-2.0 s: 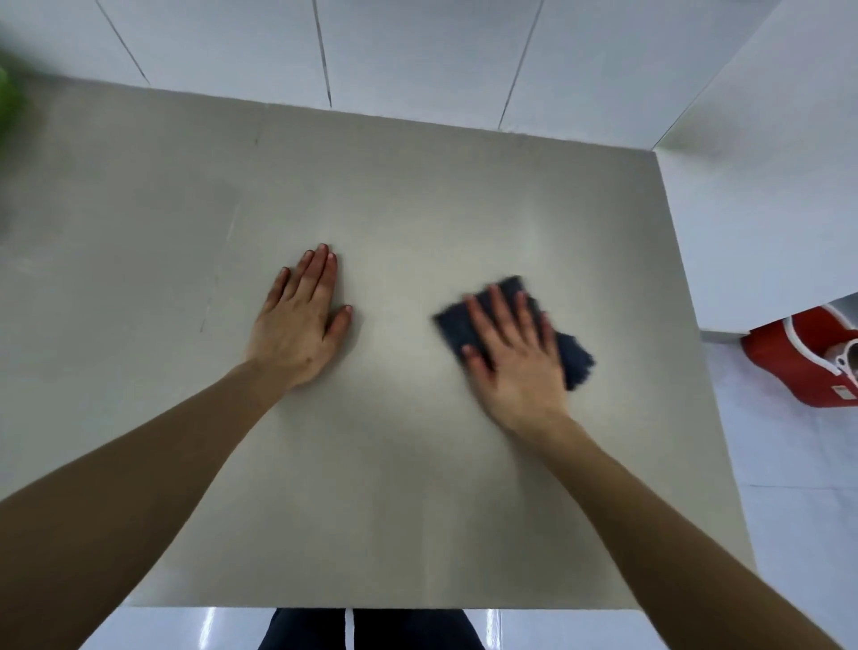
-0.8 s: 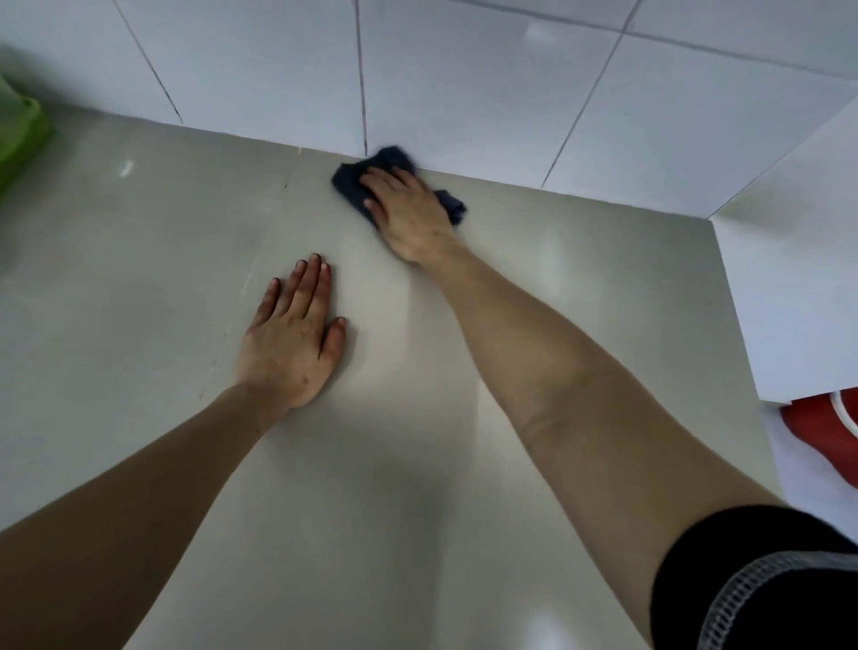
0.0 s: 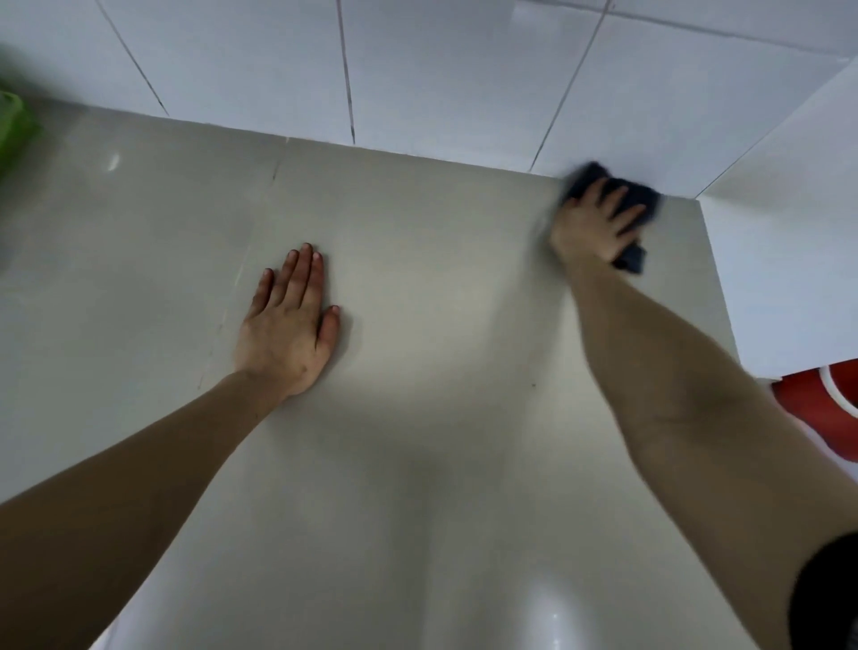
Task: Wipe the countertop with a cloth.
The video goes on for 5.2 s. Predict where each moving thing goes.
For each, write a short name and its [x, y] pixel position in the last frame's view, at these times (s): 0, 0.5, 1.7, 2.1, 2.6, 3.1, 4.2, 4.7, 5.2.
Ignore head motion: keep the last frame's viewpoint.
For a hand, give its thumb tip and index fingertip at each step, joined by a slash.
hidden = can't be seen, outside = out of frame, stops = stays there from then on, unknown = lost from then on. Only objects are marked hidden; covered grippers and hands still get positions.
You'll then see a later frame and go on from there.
dark blue cloth: [614, 214] [494, 221] [678, 380] [393, 528] [357, 285] [396, 507] outside outside outside
left hand: [332, 307]/[313, 254] [329, 307]/[312, 254] [328, 308]/[310, 256] [294, 329]/[286, 273] [107, 409]/[101, 343] [98, 410]/[95, 344] [414, 637]/[435, 517] [550, 577]/[538, 535] [647, 590]/[642, 563]
right hand: [574, 206]/[605, 186] [486, 232]/[487, 198] [622, 357]/[649, 324] [393, 519]/[396, 454] [366, 279]/[385, 241] [413, 463]/[441, 411] [518, 641]/[538, 560] [625, 628]/[638, 602] [734, 636]/[746, 624]

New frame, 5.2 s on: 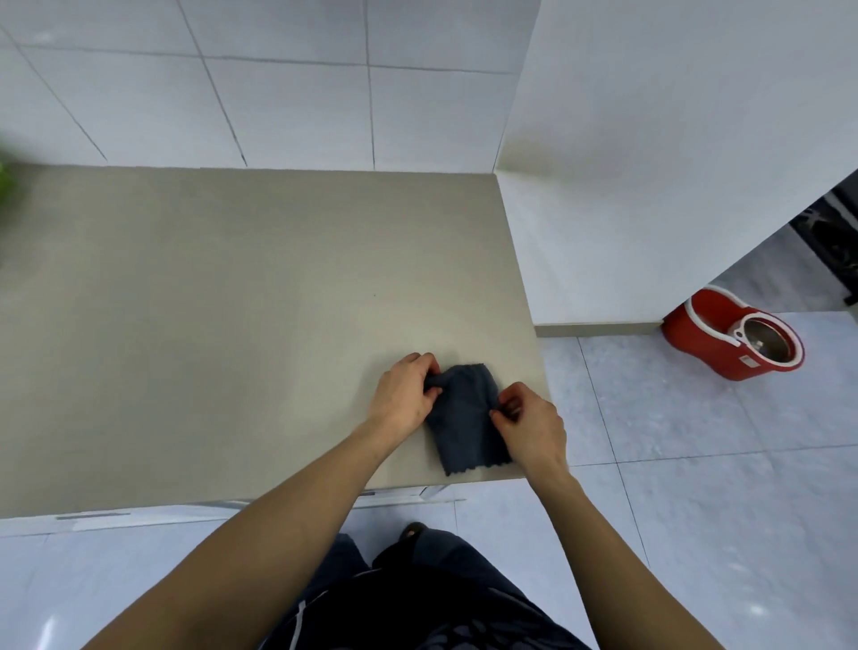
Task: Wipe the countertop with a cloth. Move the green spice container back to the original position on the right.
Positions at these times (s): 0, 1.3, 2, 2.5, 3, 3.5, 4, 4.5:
dark blue cloth: [468, 418] [429, 412] [301, 341] hidden hidden hidden hidden hidden
green spice container set: [5, 185] [5, 185] [5, 185] [5, 185] outside [45, 175] [45, 177] [26, 170]
left hand: [436, 387]/[435, 374] [393, 397]/[401, 353] outside outside outside outside outside outside
right hand: [494, 407]/[501, 399] [443, 387]/[443, 363] [66, 237]/[69, 236] outside outside [78, 186]/[64, 172] [101, 191]/[90, 179] outside

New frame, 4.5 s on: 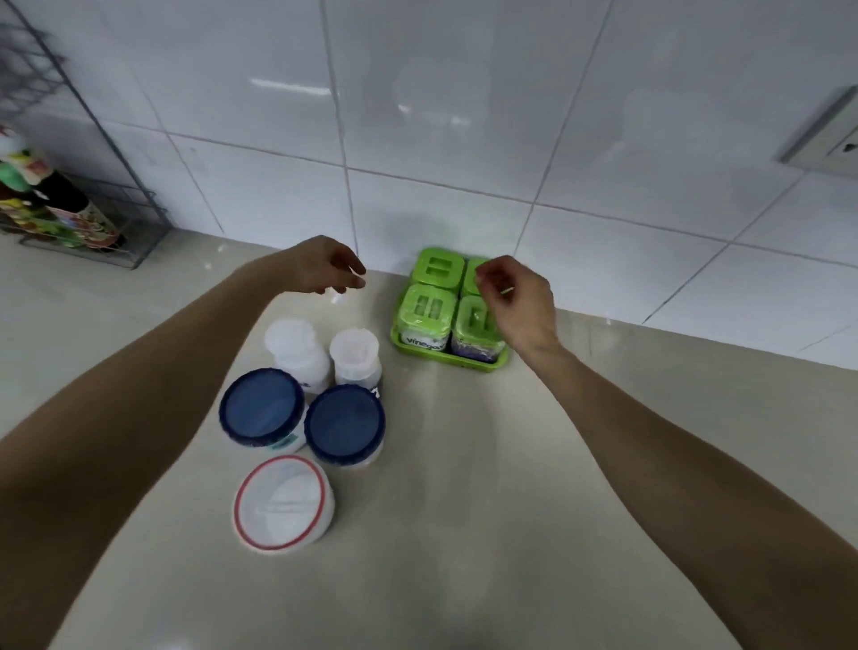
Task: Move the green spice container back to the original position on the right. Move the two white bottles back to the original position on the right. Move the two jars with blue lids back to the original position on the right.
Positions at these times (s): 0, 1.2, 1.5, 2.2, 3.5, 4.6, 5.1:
white salt bottle: [298, 354] [463, 377] [554, 342] [539, 289] stops
white bottle with dark contents: [357, 360] [543, 388] [611, 344] [579, 297] stops
jar with blue lid: [265, 411] [265, 411] [265, 411] [265, 411] [265, 411] [536, 380] [633, 342]
jar with blue lid: [346, 426] [346, 426] [346, 426] [346, 426] [346, 426] [601, 396] [679, 355]
left hand: [358, 287]/[357, 280] [474, 377]/[480, 335] [564, 343]/[565, 303] [548, 290]/[546, 249] [278, 420]/[306, 346] [577, 410]/[548, 336] [674, 363]/[621, 316]
right hand: [465, 288]/[466, 283] [553, 393]/[559, 357] [622, 349]/[621, 315] [587, 296]/[590, 265] [377, 461]/[366, 375] [614, 434]/[633, 365] [689, 378]/[730, 343]

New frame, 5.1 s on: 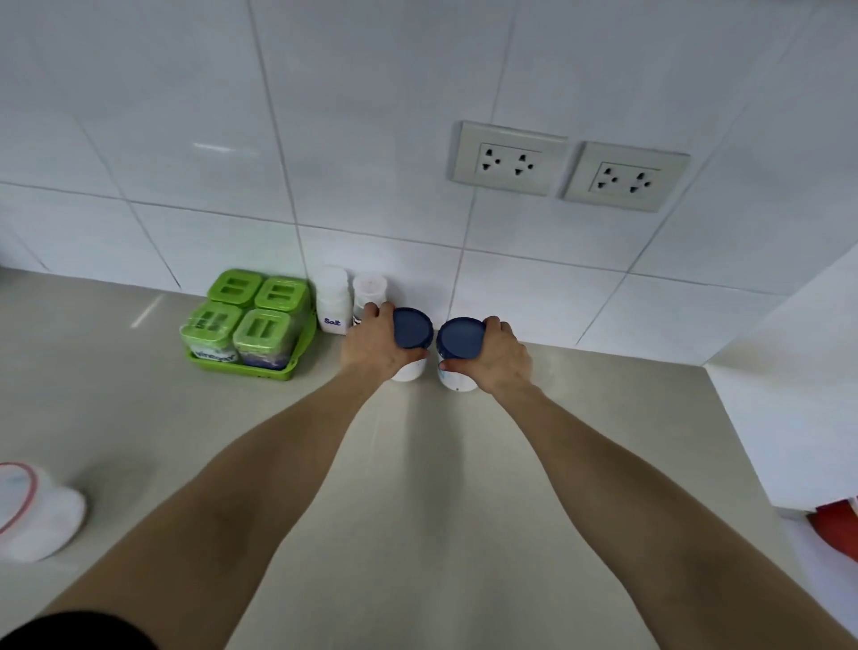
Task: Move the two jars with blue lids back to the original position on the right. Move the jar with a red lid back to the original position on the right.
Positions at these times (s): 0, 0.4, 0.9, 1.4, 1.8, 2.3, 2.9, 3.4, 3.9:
jar with blue lid: [409, 340] [415, 328] stops
jar with blue lid: [460, 351] [462, 337] [465, 330] stops
jar with red-rimmed lid: [32, 512] [32, 512] [32, 512] [32, 512] [32, 512] [24, 504] [87, 492] [409, 416] [520, 378]
left hand: [428, 353]/[390, 317] [425, 341]/[399, 315] [409, 337]/[403, 315] [373, 349]/[365, 315] [77, 364]/[73, 338] outside outside [326, 448]/[324, 404] [422, 425]/[412, 386]
right hand: [439, 366]/[482, 335] [446, 351]/[483, 323] [456, 343]/[487, 319] [466, 350]/[489, 313] [254, 402]/[262, 370] outside [19, 552]/[74, 442] [375, 454]/[419, 380] [503, 389]/[545, 351]

